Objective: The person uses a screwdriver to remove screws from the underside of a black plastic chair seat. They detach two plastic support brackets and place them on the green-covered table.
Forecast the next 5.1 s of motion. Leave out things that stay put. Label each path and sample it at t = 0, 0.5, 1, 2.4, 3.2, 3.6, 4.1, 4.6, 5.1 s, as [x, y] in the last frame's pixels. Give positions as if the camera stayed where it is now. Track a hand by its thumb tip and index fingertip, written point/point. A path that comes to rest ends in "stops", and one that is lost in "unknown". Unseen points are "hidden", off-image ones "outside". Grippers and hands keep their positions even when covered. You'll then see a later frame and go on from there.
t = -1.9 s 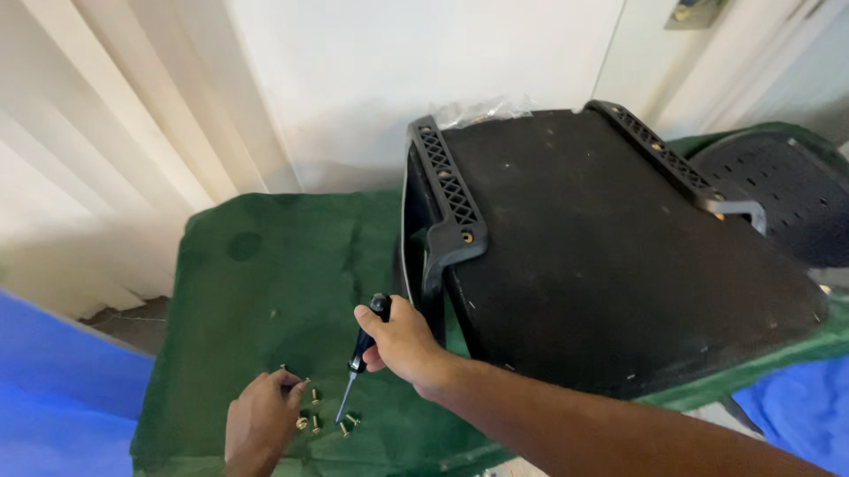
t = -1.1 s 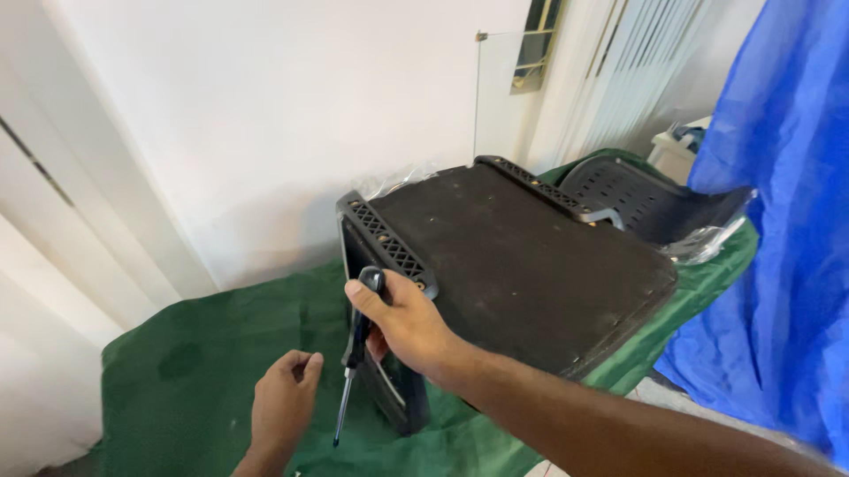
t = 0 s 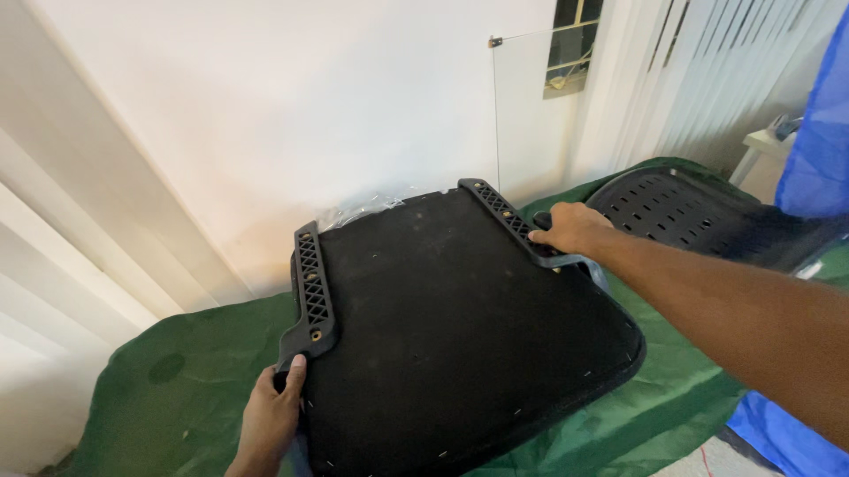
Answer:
black-handled screwdriver: [543, 221] [538, 218] hidden hidden [694, 474] [676, 465] [675, 455] [668, 313] [655, 309]
black chair seat with armrest brackets: [448, 329] [450, 325] [425, 318] [424, 311] [434, 333] [433, 334] [432, 319] [447, 341] [435, 326]
left hand: [303, 355]/[292, 374] [296, 346]/[292, 375] [274, 337]/[266, 363] [353, 199]/[344, 224] [378, 225]/[371, 233] [376, 229]/[365, 227] [590, 447]/[552, 400] [552, 447]/[517, 400] [530, 467]/[513, 404]
right hand: [531, 238]/[557, 231] [519, 231]/[554, 244] [491, 224]/[493, 246] [658, 334]/[632, 348] [654, 432]/[636, 441] [642, 429]/[619, 443] [639, 408]/[643, 431] [655, 272]/[640, 272] [608, 277]/[615, 282]

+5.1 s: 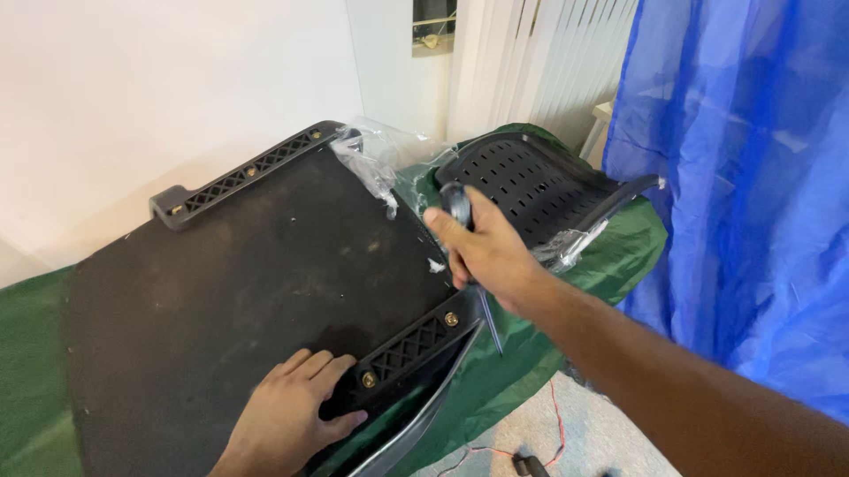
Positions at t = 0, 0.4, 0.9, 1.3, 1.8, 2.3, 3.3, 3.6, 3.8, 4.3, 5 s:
black-handled screwdriver: [468, 258] [409, 357] [407, 332] [444, 237] [470, 249] [480, 282] [420, 266] [470, 298] [472, 301] [457, 311] [465, 303]
black chair seat with armrest brackets: [259, 291] [269, 317] [282, 313] [294, 313] [293, 293] [290, 276] stops
left hand: [362, 422]/[354, 364] [339, 415]/[330, 375] [135, 422]/[129, 462] [126, 414]/[110, 463] [106, 344]/[67, 390] [118, 296]/[80, 326] [381, 398]/[362, 335] [401, 405]/[378, 340] [400, 405]/[379, 341] [395, 401]/[374, 338] [395, 398]/[374, 338]
right hand: [423, 230]/[437, 235] [399, 416]/[380, 365] [394, 375]/[386, 332] [421, 255]/[458, 257] [441, 245]/[448, 254] [446, 277]/[468, 294] [391, 247]/[409, 231] [449, 279]/[456, 260] [451, 289]/[460, 266] [434, 299]/[448, 270] [452, 281]/[470, 263]

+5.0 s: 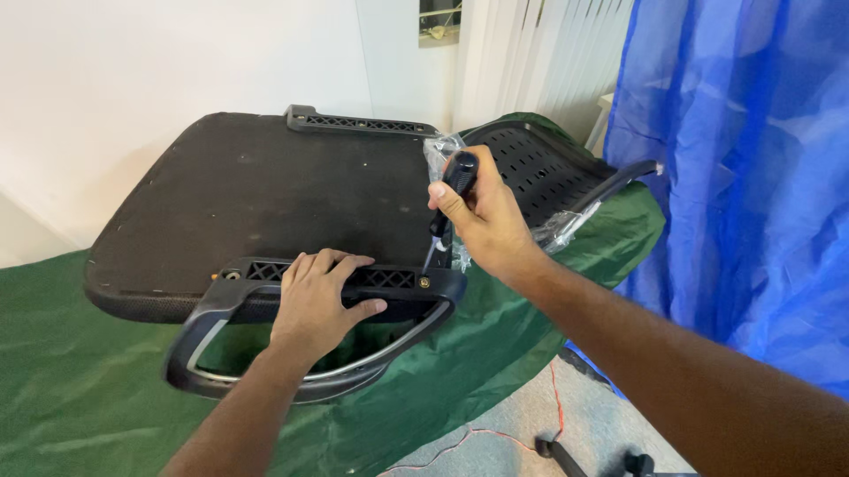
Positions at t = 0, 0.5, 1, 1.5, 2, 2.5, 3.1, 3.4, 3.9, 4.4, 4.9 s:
black-handled screwdriver: [444, 209] [456, 211] [453, 220] [432, 222] [448, 221] [437, 221] [446, 224] [435, 219] [446, 220] [430, 219] [434, 217]
left hand: [383, 308]/[367, 259] [385, 309]/[370, 261] [383, 308]/[371, 260] [382, 305]/[372, 260] [379, 305]/[368, 263] [378, 306]/[367, 265] [377, 303]/[365, 266] [377, 303]/[365, 265] [376, 303]/[364, 265] [374, 302]/[363, 267] [360, 296]/[353, 262]
right hand: [433, 186]/[450, 176] [444, 195]/[453, 180] [442, 195]/[442, 193] [410, 205]/[413, 183] [411, 172]/[426, 203] [422, 161]/[419, 192] [411, 160]/[436, 188] [427, 158]/[407, 187] [418, 163]/[440, 193] [422, 157]/[411, 194] [418, 177]/[408, 172]

